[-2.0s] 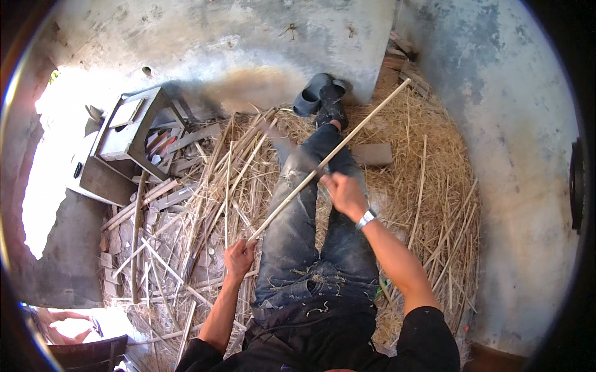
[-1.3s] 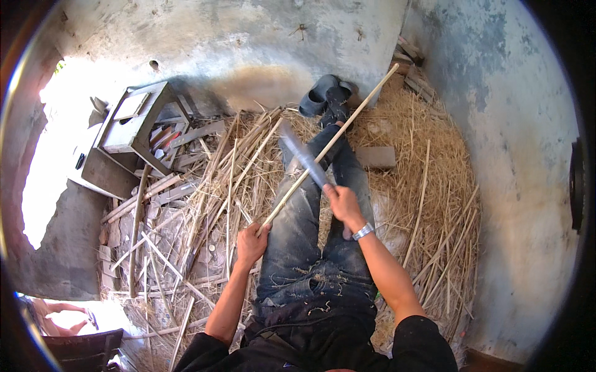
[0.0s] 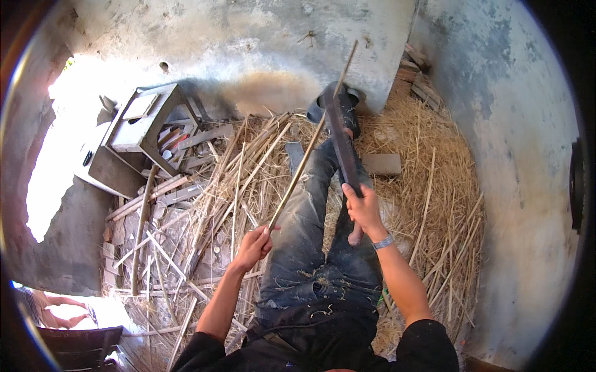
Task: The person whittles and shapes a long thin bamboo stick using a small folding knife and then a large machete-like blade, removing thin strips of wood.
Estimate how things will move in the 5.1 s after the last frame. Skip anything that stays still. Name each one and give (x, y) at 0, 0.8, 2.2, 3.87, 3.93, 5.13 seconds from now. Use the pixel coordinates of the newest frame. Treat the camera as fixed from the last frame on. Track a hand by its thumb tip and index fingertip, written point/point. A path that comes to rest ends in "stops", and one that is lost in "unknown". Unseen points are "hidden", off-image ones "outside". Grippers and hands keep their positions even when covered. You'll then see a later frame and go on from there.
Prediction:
long thin bamboo stick: (313, 141) (214, 182) (301, 213) (302, 215) (302, 216) (283, 226)
large dark machete: (344, 156) (355, 160) (292, 209) (313, 159) (305, 173) (340, 149)
left hand: (268, 229)/(279, 230) (319, 233)/(321, 227) (293, 233)/(291, 229) (292, 238)/(292, 232) (292, 238)/(292, 233) (272, 242)/(273, 232)
right hand: (343, 188)/(347, 200) (338, 217)/(346, 210) (310, 227)/(328, 227) (335, 183)/(350, 189) (324, 200)/(341, 203) (351, 181)/(352, 185)

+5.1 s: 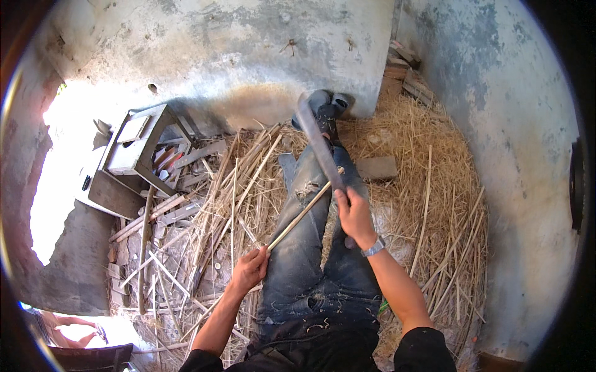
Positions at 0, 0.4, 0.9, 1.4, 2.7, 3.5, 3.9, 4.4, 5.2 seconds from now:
large dark machete: (326, 160) (313, 173) (289, 196) (288, 207) (313, 183) (330, 163) (349, 149) (296, 204) (298, 194)
left hand: (266, 258)/(266, 249) (266, 256)/(267, 247) (272, 253)/(272, 245) (275, 253)/(274, 244) (279, 250)/(279, 239) (278, 245)/(275, 240) (274, 247)/(277, 249) (277, 254)/(282, 266) (281, 254)/(284, 263)
right hand: (339, 192)/(341, 196) (330, 200)/(335, 209) (316, 218)/(323, 225) (316, 222)/(325, 231) (326, 205)/(330, 216) (339, 186)/(343, 197) (359, 174)/(360, 186) (324, 221)/(336, 210) (326, 205)/(340, 201)

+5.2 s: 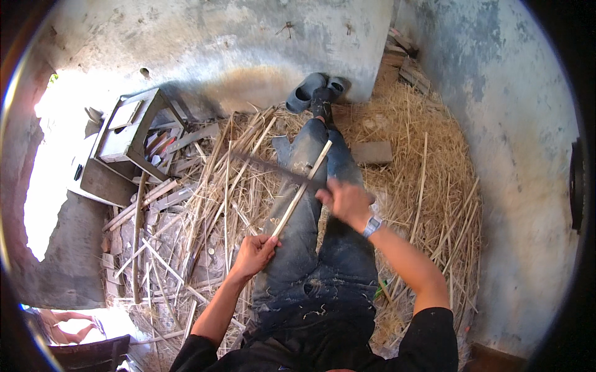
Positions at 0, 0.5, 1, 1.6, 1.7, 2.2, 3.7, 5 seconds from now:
long thin bamboo stick: (280, 227) (280, 226) (277, 236) (283, 224) (281, 226) (291, 227) (302, 234) (293, 216)
large dark machete: (294, 177) (313, 159) (331, 149) (308, 167) (300, 170) (314, 175) (296, 164) (321, 182)
left hand: (277, 238)/(280, 248) (272, 232)/(277, 246) (275, 234)/(280, 247) (277, 229)/(282, 242) (277, 230)/(281, 243) (284, 231)/(290, 244) (322, 206)/(322, 198) (263, 232)/(297, 223)
right hand: (322, 188)/(336, 185) (344, 179)/(348, 190) (347, 168)/(350, 182) (327, 190)/(330, 200) (327, 191)/(331, 199) (323, 205)/(324, 219) (303, 222)/(309, 227) (320, 239)/(323, 222)

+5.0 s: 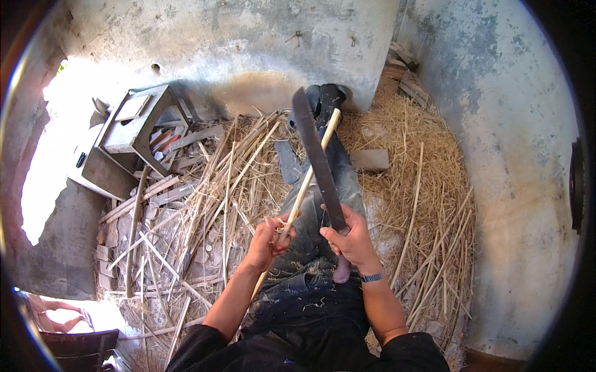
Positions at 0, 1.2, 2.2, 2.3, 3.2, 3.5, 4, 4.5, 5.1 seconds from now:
long thin bamboo stick: (296, 206) (300, 208) (317, 215) (321, 218) (294, 216) (292, 222) (292, 223) (292, 225) (292, 243)
large dark machete: (323, 175) (330, 185) (355, 139) (354, 136) (314, 157) (338, 134) (278, 195) (311, 161) (345, 130)
left hand: (268, 218)/(298, 215) (294, 215)/(301, 216) (303, 230)/(315, 225) (304, 232)/(316, 227) (286, 232)/(288, 220) (285, 234)/(287, 223) (285, 230)/(298, 225) (286, 232)/(299, 226) (287, 259)/(291, 242)
right hand: (321, 227)/(323, 212) (329, 238)/(335, 244) (378, 187)/(371, 199) (377, 183)/(371, 194) (336, 192)/(342, 200) (341, 174)/(345, 189) (318, 207)/(327, 214) (331, 190)/(336, 202) (359, 163)/(363, 176)

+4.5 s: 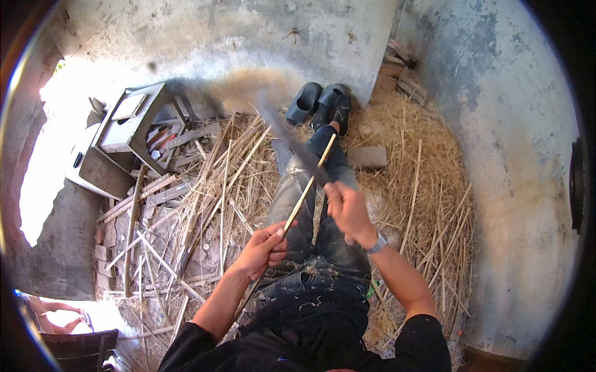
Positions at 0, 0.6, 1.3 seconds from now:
long thin bamboo stick: (288, 224) (289, 243) (312, 244)
large dark machete: (307, 159) (341, 127) (343, 137)
left hand: (282, 231)/(295, 224) (283, 258)/(287, 242) (299, 262)/(304, 243)
right hand: (327, 188)/(332, 200) (356, 160)/(360, 174) (337, 190)/(339, 179)

